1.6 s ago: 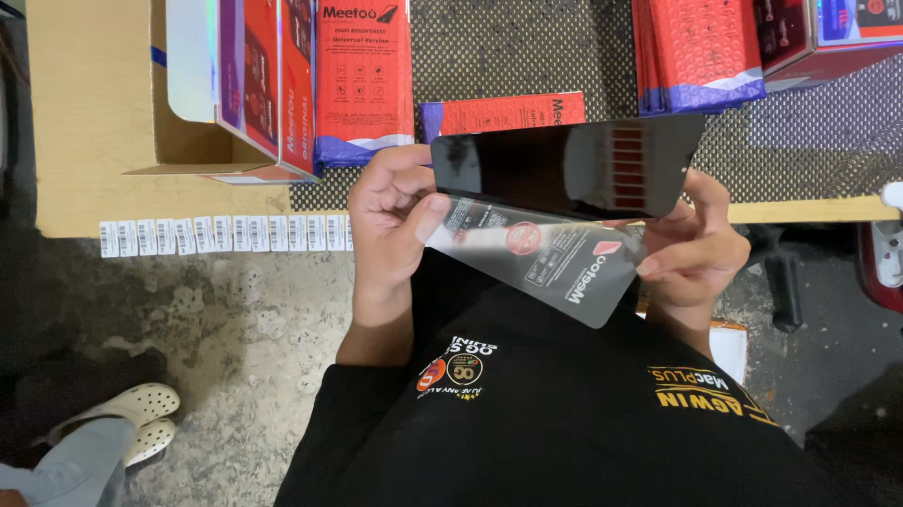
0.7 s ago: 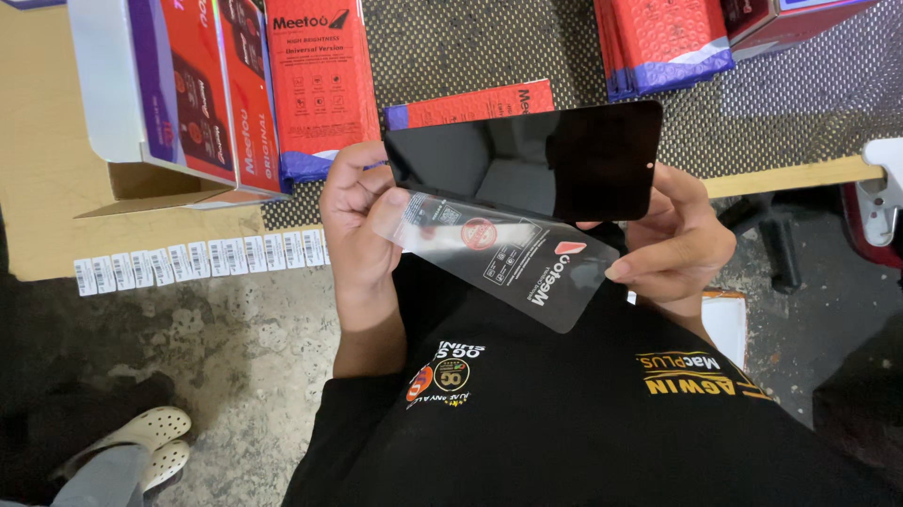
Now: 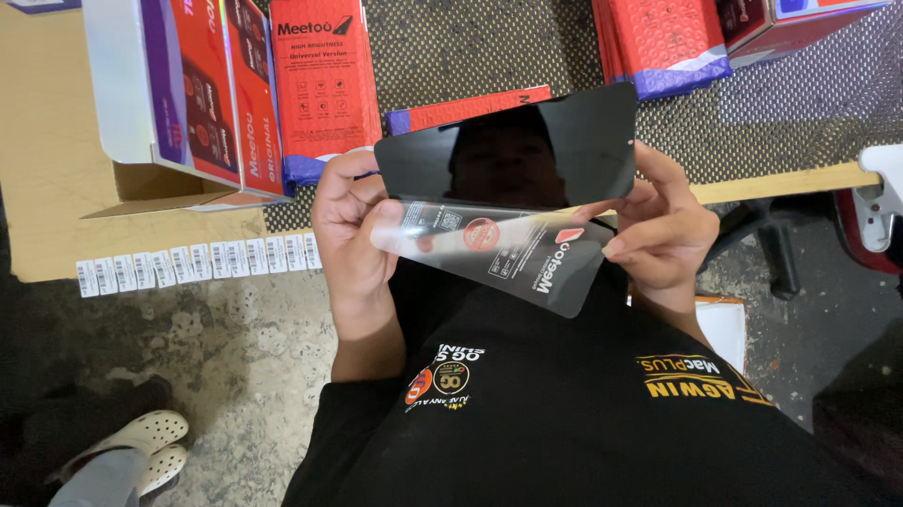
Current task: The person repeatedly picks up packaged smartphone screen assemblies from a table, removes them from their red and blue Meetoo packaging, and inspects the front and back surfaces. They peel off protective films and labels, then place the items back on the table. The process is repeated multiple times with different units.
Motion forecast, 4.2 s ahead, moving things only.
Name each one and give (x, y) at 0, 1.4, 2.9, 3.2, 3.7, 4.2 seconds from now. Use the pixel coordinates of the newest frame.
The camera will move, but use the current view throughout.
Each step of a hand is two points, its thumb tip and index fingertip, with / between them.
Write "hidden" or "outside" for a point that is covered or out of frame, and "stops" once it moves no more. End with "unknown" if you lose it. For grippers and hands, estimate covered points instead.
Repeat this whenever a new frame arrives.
phone screen assembly: (508, 152) (523, 185) (534, 121) (530, 114) (523, 120) (514, 103)
clear printed protective film: (494, 253) (526, 184) (540, 95) (533, 91) (528, 102) (518, 100)
left hand: (399, 211)/(384, 163) (427, 183)/(428, 153) (397, 122)/(410, 79) (383, 116)/(396, 74) (378, 125)/(389, 76) (397, 107)/(399, 68)
right hand: (613, 262)/(608, 253) (629, 191)/(632, 190) (694, 44)/(678, 66) (696, 51)/(690, 56) (687, 65)/(685, 75) (665, 75)/(668, 78)

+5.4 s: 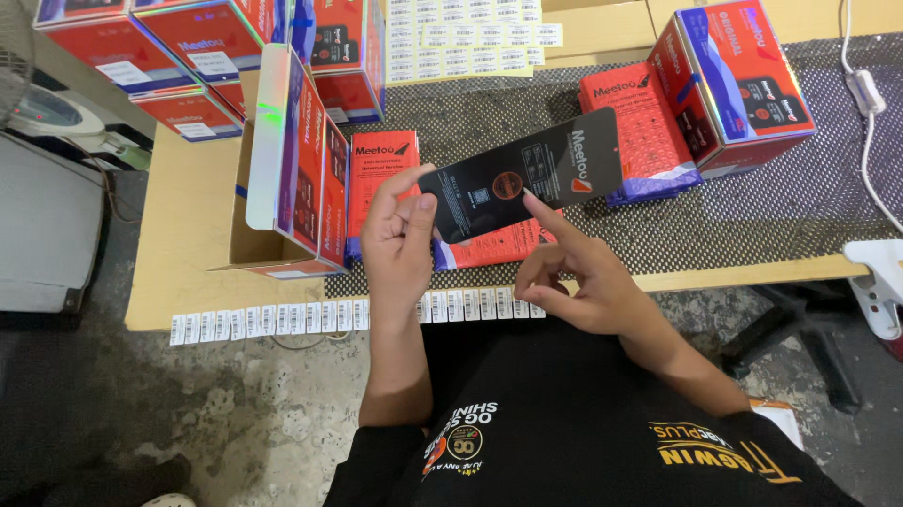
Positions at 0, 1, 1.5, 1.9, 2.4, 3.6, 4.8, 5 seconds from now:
phone screen assembly: (522, 175) (552, 139) (563, 140) (563, 142) (571, 150) (585, 143) (490, 156) (481, 153)
clear printed protective film: (522, 175) (552, 139) (563, 140) (563, 142) (571, 150) (585, 143) hidden hidden
left hand: (422, 197)/(421, 168) (462, 199)/(452, 169) (461, 187)/(455, 157) (471, 178)/(465, 142) (459, 193)/(439, 138) (441, 185)/(489, 150) (472, 191)/(493, 158) (466, 201)/(487, 158)
right hand: (522, 293)/(525, 195) (543, 208)/(534, 209) (514, 192)/(521, 182) (513, 194)/(525, 175) (537, 187)/(530, 166) (549, 174)/(526, 181) (500, 248)/(518, 165) (512, 262)/(523, 200)

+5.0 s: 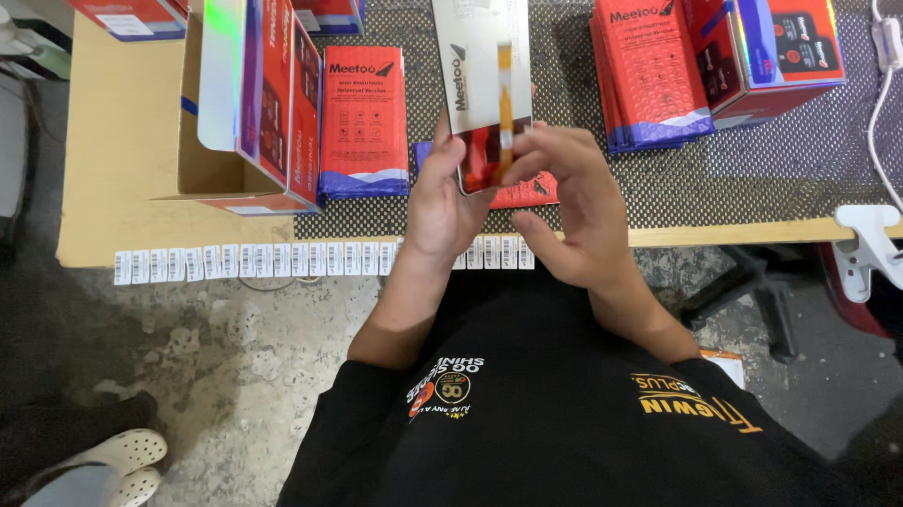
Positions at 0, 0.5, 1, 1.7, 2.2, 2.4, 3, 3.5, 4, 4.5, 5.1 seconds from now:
phone screen assembly: (484, 82) (472, 102) (469, 125) (498, 140) (507, 152) (510, 149) (512, 153) (508, 153) (490, 153) (504, 154) (518, 147)
white barcode sticker: (526, 253) (526, 253) (526, 253) (594, 206) (527, 176) (523, 181) (517, 182) (516, 179) (494, 178) (502, 179) (519, 169)
left hand: (463, 139)/(488, 88) (478, 223)/(482, 114) (468, 255)/(469, 145) (496, 247)/(506, 173) (489, 267)/(493, 174) (491, 263)/(496, 176) (491, 269)/(510, 180) (494, 264)/(505, 178) (483, 270)/(477, 176) (487, 272)/(493, 183) (501, 259)/(518, 172)
right hand: (514, 212)/(534, 140) (575, 244)/(572, 227) (563, 280)/(542, 255) (608, 226)/(607, 219) (518, 194)/(542, 171) (513, 184)/(540, 177) (507, 176)/(533, 181) (500, 170)/(527, 175) (519, 157)/(586, 152) (520, 166)/(586, 77) (615, 353)/(560, 323)

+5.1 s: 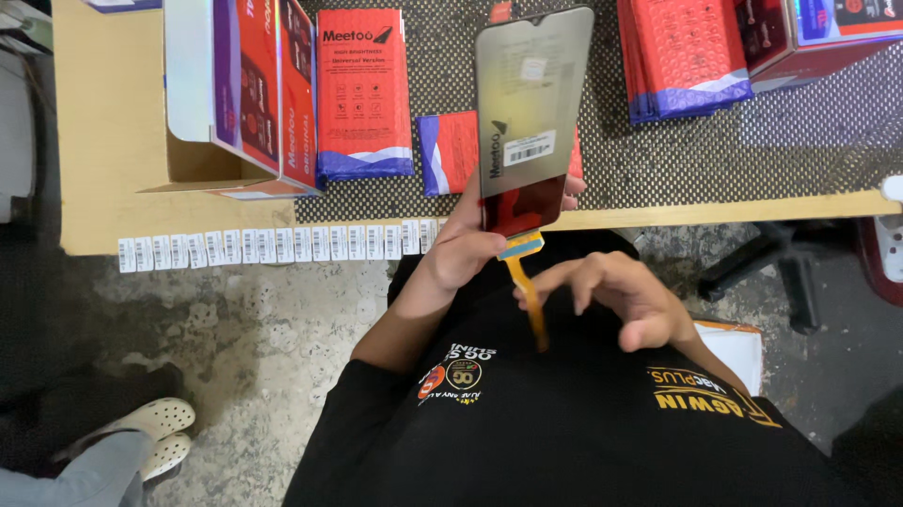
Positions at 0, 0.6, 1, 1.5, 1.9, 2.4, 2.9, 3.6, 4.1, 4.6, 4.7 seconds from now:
phone screen assembly: (529, 121) (637, 138) (669, 152) (735, 146) (753, 138) (695, 137) (663, 147) hidden hidden hidden hidden
clear printed protective film: hidden (637, 138) (669, 152) (735, 146) (753, 138) (695, 137) (663, 147) hidden hidden hidden hidden
red and blue Meetoo pouch: (454, 152) (454, 152) (454, 152) (553, 155) (598, 158) (620, 146) (608, 153) (614, 144) (688, 17) (700, 14) (692, 14)
left hand: (510, 246)/(529, 149) (544, 215)/(586, 138) (583, 244)/(564, 110) (558, 213)/(546, 108) (595, 225)/(596, 110) (627, 204)/(606, 97) (631, 210)/(603, 100) (640, 200)/(566, 61) (608, 222)/(594, 115) (500, 191)/(498, 144) (486, 185)/(486, 149)
right hand: (632, 350)/(573, 313) (612, 249)/(639, 144) (647, 196)/(664, 159) (704, 192)/(744, 152) (710, 182)/(752, 145) (647, 191)/(645, 150) (623, 208)/(641, 156) (559, 233)/(568, 229) (736, 83)/(716, 54) (676, 99)/(729, 48) (682, 92)/(720, 51)

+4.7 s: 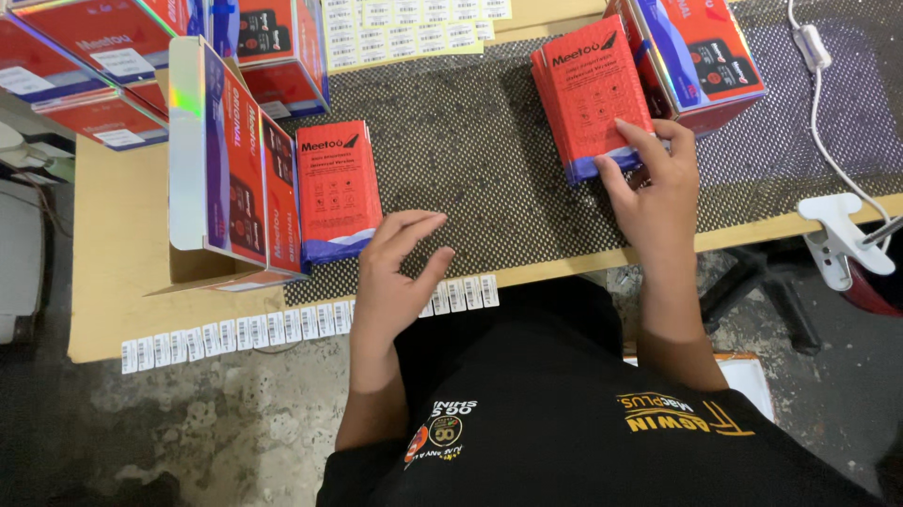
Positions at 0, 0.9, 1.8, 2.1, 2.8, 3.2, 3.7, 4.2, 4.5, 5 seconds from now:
red and blue Meetoo pouch: (595, 96) (576, 124) stops
red and blue Meetoo pouch: (337, 189) (331, 188) (367, 191) (367, 192) (369, 194) (427, 203) (482, 238) (483, 252) (458, 234) (412, 216)
phone screen assembly: hidden hidden hidden hidden hidden hidden hidden hidden (593, 217) (594, 195)
left hand: (450, 249)/(445, 220) (402, 243)/(360, 199) (400, 231)/(357, 210) (394, 231)/(359, 214) (391, 236)/(361, 214) (430, 251)/(408, 215) (468, 273)/(477, 244) (467, 286)/(481, 254) (450, 272)/(450, 235) (414, 266)/(393, 213)
right hand: (602, 154)/(622, 121) (570, 198)/(552, 199) (503, 228)/(494, 226) (511, 194)/(508, 148) (510, 166)/(519, 105) (522, 216)/(524, 191) (561, 217)/(565, 218) (533, 254)/(534, 256) (625, 220)/(625, 227) (656, 209)/(633, 194)

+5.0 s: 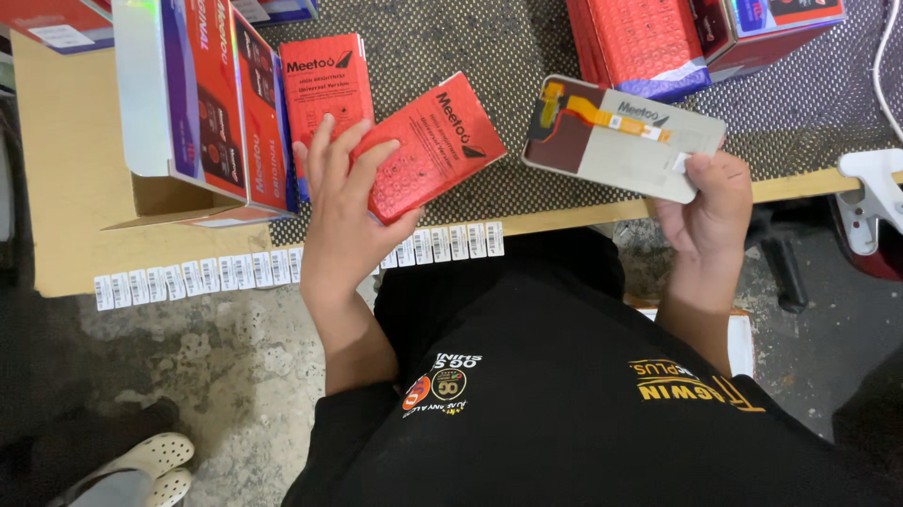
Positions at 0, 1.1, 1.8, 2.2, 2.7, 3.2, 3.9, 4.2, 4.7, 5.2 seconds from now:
phone screen assembly: (624, 138) (588, 172) (474, 99) (452, 104) (470, 110) (482, 104) (486, 106) (486, 107) (483, 106) (475, 106)
left hand: (418, 210)/(398, 148) (496, 233)/(555, 226) (483, 229)/(511, 167) (471, 256)/(502, 165) (486, 261)/(501, 148) (482, 162)/(550, 135) (494, 164)/(550, 128) (495, 168)/(549, 127) (493, 170)/(552, 133) (480, 166)/(539, 127)
right hand: (694, 158)/(666, 140) (625, 95)/(651, 136) (538, 162)/(532, 155) (532, 167)/(519, 229) (497, 231)/(501, 244) (500, 203)/(523, 246) (484, 208)/(517, 240) (489, 207)/(506, 226) (497, 201)/(508, 226) (516, 190)/(524, 245)

